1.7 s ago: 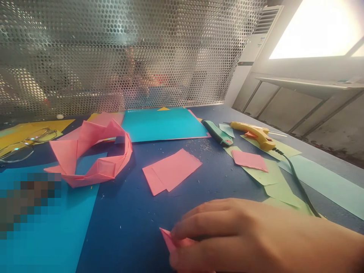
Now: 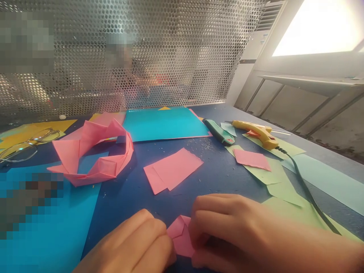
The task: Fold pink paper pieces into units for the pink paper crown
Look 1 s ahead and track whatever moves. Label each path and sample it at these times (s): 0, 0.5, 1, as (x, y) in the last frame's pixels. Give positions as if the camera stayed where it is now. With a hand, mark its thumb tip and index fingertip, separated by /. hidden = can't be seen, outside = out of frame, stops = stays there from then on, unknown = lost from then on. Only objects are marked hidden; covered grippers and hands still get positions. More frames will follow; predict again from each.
right hand: (195, 249)/(207, 252) (184, 235)/(189, 243) (182, 229)/(190, 243)

